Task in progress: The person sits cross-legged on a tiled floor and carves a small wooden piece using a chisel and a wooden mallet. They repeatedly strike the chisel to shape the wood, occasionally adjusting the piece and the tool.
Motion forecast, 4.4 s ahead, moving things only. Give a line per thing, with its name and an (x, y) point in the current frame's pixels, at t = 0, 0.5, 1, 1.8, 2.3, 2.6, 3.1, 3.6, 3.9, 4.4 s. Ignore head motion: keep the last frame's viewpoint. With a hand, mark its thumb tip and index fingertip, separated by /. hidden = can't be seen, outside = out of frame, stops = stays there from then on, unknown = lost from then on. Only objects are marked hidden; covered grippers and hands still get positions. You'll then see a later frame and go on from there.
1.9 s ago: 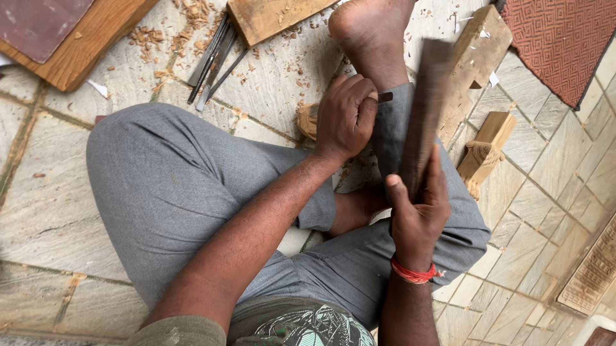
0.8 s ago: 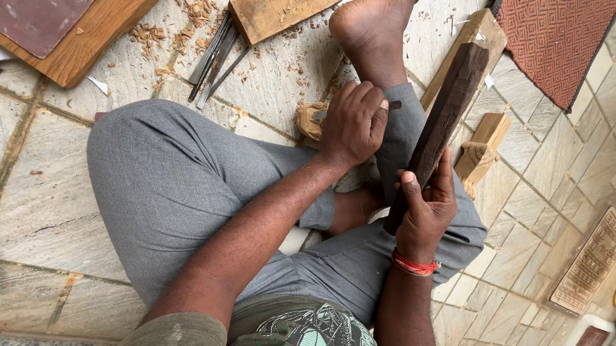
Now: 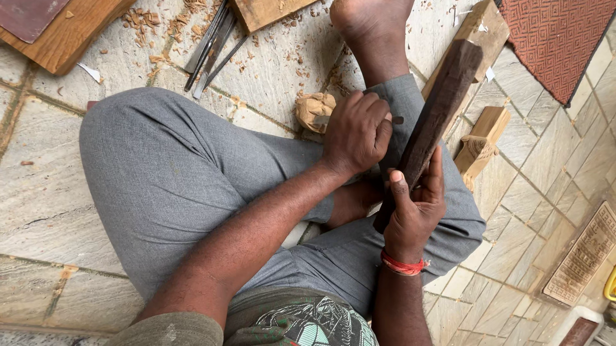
dark wooden mallet stick: (430, 131) (401, 156) (421, 171) (405, 163) (415, 157) (415, 158) (421, 156) (418, 146) (411, 147) (442, 147)
left hand: (385, 114)/(378, 120) (385, 119)/(377, 124) (385, 126)/(374, 130) (382, 120)/(372, 125) (384, 122)/(373, 127) (382, 119)/(374, 124) (390, 106)/(382, 108) (386, 100)/(378, 105) (383, 103)/(375, 108) (385, 99)/(377, 105)
right hand: (394, 173)/(434, 146) (373, 190)/(411, 164) (378, 195)/(422, 176) (372, 195)/(420, 169) (379, 192)/(423, 169) (374, 191)/(422, 168) (389, 191)/(432, 165) (393, 182)/(434, 147) (390, 183)/(432, 148) (407, 184)/(451, 156)

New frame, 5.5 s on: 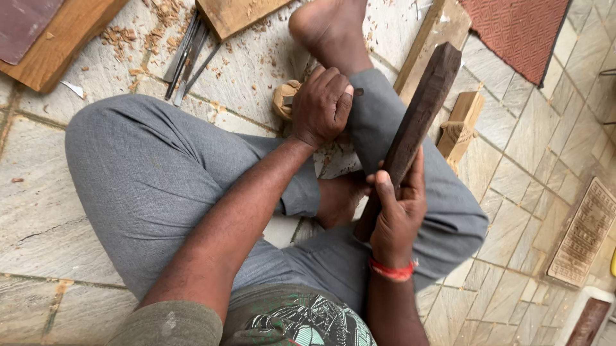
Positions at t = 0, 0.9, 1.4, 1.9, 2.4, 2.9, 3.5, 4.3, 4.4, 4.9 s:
dark wooden mallet stick: (409, 136) (465, 146) (492, 169) (454, 134) (447, 111) (386, 124) (379, 119) (410, 109) (366, 118) (412, 137)
flat metal chisel: (324, 97) (321, 122) (276, 114) (341, 88) (325, 94) (326, 90) (324, 93) (322, 91) (319, 93) (242, 7)
left hand: (350, 87)/(343, 94) (371, 154)/(341, 128) (303, 105)/(304, 102) (376, 89)/(358, 96) (359, 76)/(347, 88) (356, 69)/(343, 81) (351, 68)/(339, 84) (339, 73)/(331, 85) (330, 72)/(324, 85) (250, 20)/(262, 25)
right hand: (381, 176)/(419, 144) (424, 174)/(445, 157) (445, 203)/(472, 175) (414, 169)/(435, 146) (411, 155)/(434, 130) (364, 161)/(401, 125) (370, 158)/(405, 117) (370, 155)/(410, 122) (357, 162)/(393, 123) (393, 172)/(417, 143)

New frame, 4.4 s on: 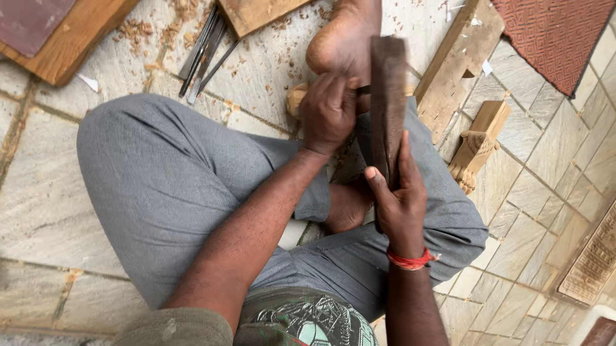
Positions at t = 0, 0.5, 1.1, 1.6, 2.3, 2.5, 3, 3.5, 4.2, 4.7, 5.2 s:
dark wooden mallet stick: (388, 125) (434, 147) (435, 176) (387, 175) (392, 172) (402, 170) (399, 165) (402, 143) (384, 109) (394, 109) (407, 129)
flat metal chisel: (342, 96) (271, 7) (349, 133) (342, 130) (290, 75) (300, 77) (309, 70) (325, 72) (324, 81) (325, 77) (315, 71)
left hand: (354, 77)/(347, 88) (277, 20)/(288, 24) (374, 141)/(370, 143) (368, 137)/(361, 140) (293, 57)/(296, 56) (305, 68)/(300, 61) (317, 84)/(315, 73) (321, 93)/(327, 75) (321, 95)/(323, 79) (320, 98)/(318, 84) (312, 94)/(312, 84)
right hand: (375, 170)/(416, 132) (412, 181)/(439, 153) (407, 205)/(436, 182) (365, 200)/(405, 176) (371, 201)/(404, 175) (381, 198)/(413, 175) (372, 195)/(409, 170) (370, 189)/(417, 157) (372, 159)/(420, 114) (374, 157)/(419, 115) (383, 179)/(430, 141)

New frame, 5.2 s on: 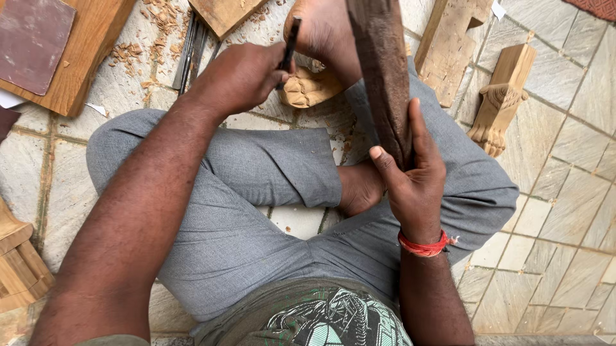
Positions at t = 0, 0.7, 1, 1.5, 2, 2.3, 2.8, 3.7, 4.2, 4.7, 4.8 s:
dark wooden mallet stick: (387, 91) (357, 86) (408, 94) (405, 99) (348, 89) (435, 101) (449, 88) (343, 82) (429, 139) (518, 197) (516, 195)
flat metal chisel: (288, 53) (293, 61) (282, 62) (298, 66) (298, 80) (252, 42) (253, 59) (294, 78) (300, 111) (249, 41) (259, 37)
left hand: (290, 77)/(289, 66) (294, 82)/(287, 72) (294, 83)/(292, 76) (299, 89)/(289, 75) (292, 93)/(288, 78) (267, 61)/(263, 57) (267, 71)/(269, 67) (285, 84)/(293, 80) (278, 98)/(284, 93) (269, 69)/(256, 54) (282, 83)/(265, 51)
right hand: (373, 150)/(416, 99) (360, 143)/(396, 87) (393, 146)/(426, 102) (383, 143)/(426, 97) (363, 152)/(392, 98) (421, 149)/(449, 107) (428, 124)/(435, 104) (363, 137)/(388, 86) (415, 183)/(451, 139) (500, 209)/(502, 195) (499, 209)/(501, 194)

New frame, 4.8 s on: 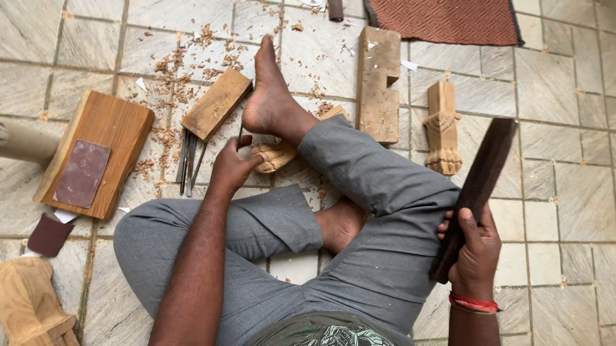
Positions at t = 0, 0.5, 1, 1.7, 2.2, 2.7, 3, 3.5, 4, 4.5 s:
dark wooden mallet stick: (475, 195) (475, 205) (467, 194) (380, 154) (311, 129) (291, 128) (291, 130) (277, 140) (314, 136) (304, 136)
flat metal chisel: (240, 133) (259, 152) (223, 134) (256, 143) (256, 139) (260, 145) (258, 145) (258, 152) (245, 159) (258, 150)
left hand: (263, 159)/(247, 141) (281, 171)/(259, 157) (218, 130)/(225, 129) (262, 153)/(258, 139) (265, 154)/(261, 141) (266, 156)/(261, 145) (266, 157)/(259, 145) (266, 164)/(254, 155) (262, 169)/(256, 162) (269, 164)/(262, 155)
right hand: (465, 211)/(465, 198) (468, 221)/(459, 209) (445, 220)/(452, 202) (369, 198)/(385, 162) (320, 162)/(325, 112) (313, 155)/(307, 110) (313, 161)/(307, 115) (309, 169)/(295, 129) (327, 173)/(335, 126) (305, 164)/(310, 115)

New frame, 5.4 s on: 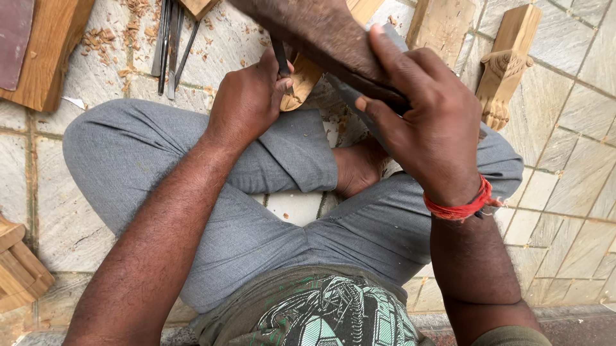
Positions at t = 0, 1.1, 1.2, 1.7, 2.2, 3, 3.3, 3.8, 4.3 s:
dark wooden mallet stick: (337, 50) (422, 93) (423, 93) (405, 73) (487, 88) (469, 84) (468, 81) (465, 86) (554, 223)
flat metal chisel: (281, 58) (280, 62) (287, 59) (306, 67) (227, 27) (278, 23) (283, 27) (213, 5) (216, 7)
left hand: (290, 84)/(274, 56) (291, 85)/(289, 70) (297, 82)/(292, 67) (302, 87)/(293, 80) (246, 49)/(242, 36) (278, 47)/(285, 44) (280, 53)/(284, 51) (224, 39)/(215, 33) (232, 24)/(217, 24)
right hand: (356, 101)/(378, 35) (409, 135)/(436, 84) (410, 135)/(437, 85) (400, 134)/(434, 77) (459, 114)/(458, 86) (440, 111)/(443, 85) (435, 113)/(443, 85) (436, 113)/(438, 100) (520, 267)/(510, 200)

